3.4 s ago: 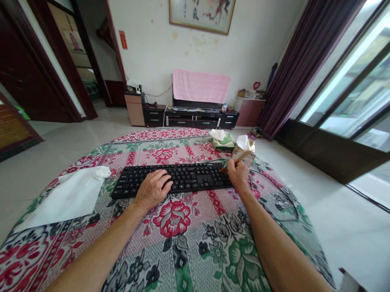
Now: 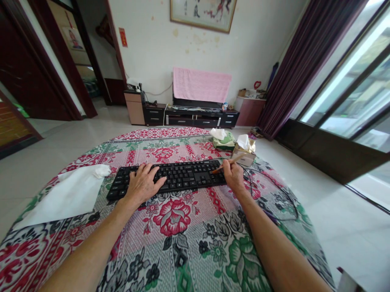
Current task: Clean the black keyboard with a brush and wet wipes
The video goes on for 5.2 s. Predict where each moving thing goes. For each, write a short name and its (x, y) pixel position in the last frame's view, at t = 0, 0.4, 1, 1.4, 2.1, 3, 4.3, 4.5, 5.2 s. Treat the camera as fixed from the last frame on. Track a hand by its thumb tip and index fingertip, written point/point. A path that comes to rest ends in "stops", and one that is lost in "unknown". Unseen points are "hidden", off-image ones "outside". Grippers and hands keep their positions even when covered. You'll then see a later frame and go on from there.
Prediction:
small wooden-handled brush: (225, 166) (227, 166) (230, 170) (230, 170) (227, 169) (218, 171) (211, 168) (222, 162) (211, 155)
left hand: (164, 177)/(160, 169) (164, 178)/(160, 168) (164, 177)/(159, 168) (163, 177)/(159, 168) (163, 177)/(159, 168) (164, 178)/(159, 168) (174, 182)/(172, 174) stops
right hand: (226, 160)/(222, 165) (227, 161)/(223, 166) (227, 162)/(225, 170) (227, 162)/(225, 170) (226, 162)/(224, 172) (217, 165)/(214, 174) (206, 166)/(205, 167) (216, 158)/(217, 162) (206, 154)/(207, 158)

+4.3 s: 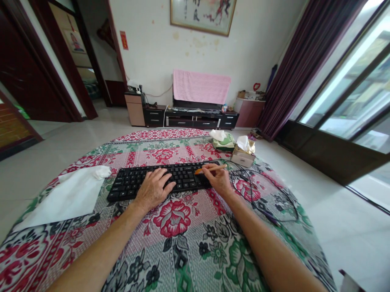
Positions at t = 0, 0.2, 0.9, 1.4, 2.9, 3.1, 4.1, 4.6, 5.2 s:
small wooden-handled brush: (211, 170) (222, 163) (210, 157) (204, 161) (185, 163) (200, 160) (208, 156) (204, 161) (222, 159)
right hand: (206, 167)/(205, 169) (216, 160)/(217, 163) (206, 155)/(207, 159) (204, 155)/(202, 159) (185, 160)/(183, 165) (199, 156)/(198, 163) (208, 151)/(208, 158) (204, 156)/(205, 164) (219, 155)/(220, 162)

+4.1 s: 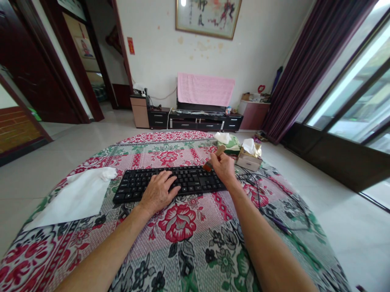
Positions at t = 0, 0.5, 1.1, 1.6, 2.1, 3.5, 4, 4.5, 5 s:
small wooden-handled brush: (214, 159) (210, 164) (228, 162) (226, 162) (215, 167) (200, 173) (198, 174) (191, 181) (190, 182)
left hand: (179, 187)/(177, 178) (179, 187)/(177, 178) (179, 187)/(177, 178) (179, 187)/(177, 178) (179, 187)/(177, 178) (179, 187)/(177, 178) (163, 177)/(167, 173) stops
right hand: (213, 154)/(213, 161) (210, 159)/(211, 167) (225, 158)/(226, 165) (223, 158)/(223, 164) (214, 163)/(216, 172) (197, 174)/(197, 178) (193, 176)/(193, 180) (186, 184)/(185, 189) (188, 184)/(188, 191)

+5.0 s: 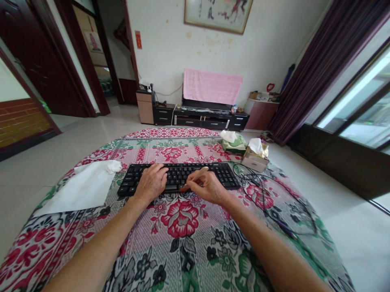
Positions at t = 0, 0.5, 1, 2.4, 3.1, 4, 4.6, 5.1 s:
small wooden-handled brush: (194, 179) (197, 175) (201, 172) (233, 160) (238, 162) (238, 161) (230, 163) (229, 165)
left hand: (166, 174)/(168, 169) (166, 174)/(169, 169) (166, 174)/(169, 169) (175, 178)/(178, 172) stops
right hand: (191, 181)/(192, 188) (196, 175)/(195, 181) (199, 172)/(199, 177) (228, 162)/(227, 167) (232, 164)/(231, 165) (229, 165)/(228, 166) (223, 168)/(222, 168) (225, 169)/(224, 171)

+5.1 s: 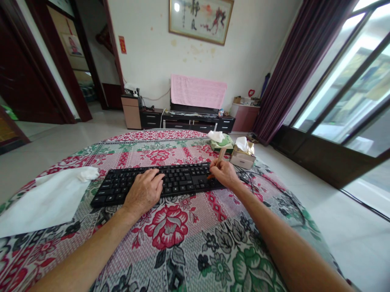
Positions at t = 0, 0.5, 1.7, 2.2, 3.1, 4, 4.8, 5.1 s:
small wooden-handled brush: (217, 163) (219, 163) (218, 166) (222, 162) (226, 164) (226, 165) (216, 172) (231, 164)
right hand: (214, 168)/(213, 170) (215, 167)/(215, 170) (216, 170)/(215, 173) (219, 159)/(213, 165) (220, 166)/(220, 172) (221, 168)/(222, 174) (213, 174)/(215, 181) (225, 167)/(227, 173)

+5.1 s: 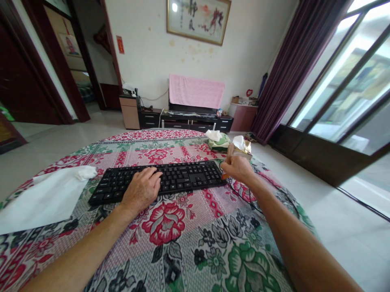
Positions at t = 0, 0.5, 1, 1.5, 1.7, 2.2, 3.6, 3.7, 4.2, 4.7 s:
small wooden-handled brush: (227, 161) (218, 160) (213, 157) (222, 151) (210, 153) (217, 154) (215, 154) (212, 155) (206, 157) (212, 158)
right hand: (222, 165)/(223, 170) (210, 162)/(209, 167) (206, 159)/(204, 162) (216, 151)/(214, 155) (208, 154)/(206, 157) (213, 154)/(212, 158) (210, 154)/(208, 156) (209, 155)/(207, 158) (203, 157)/(202, 162) (208, 156)/(208, 162)

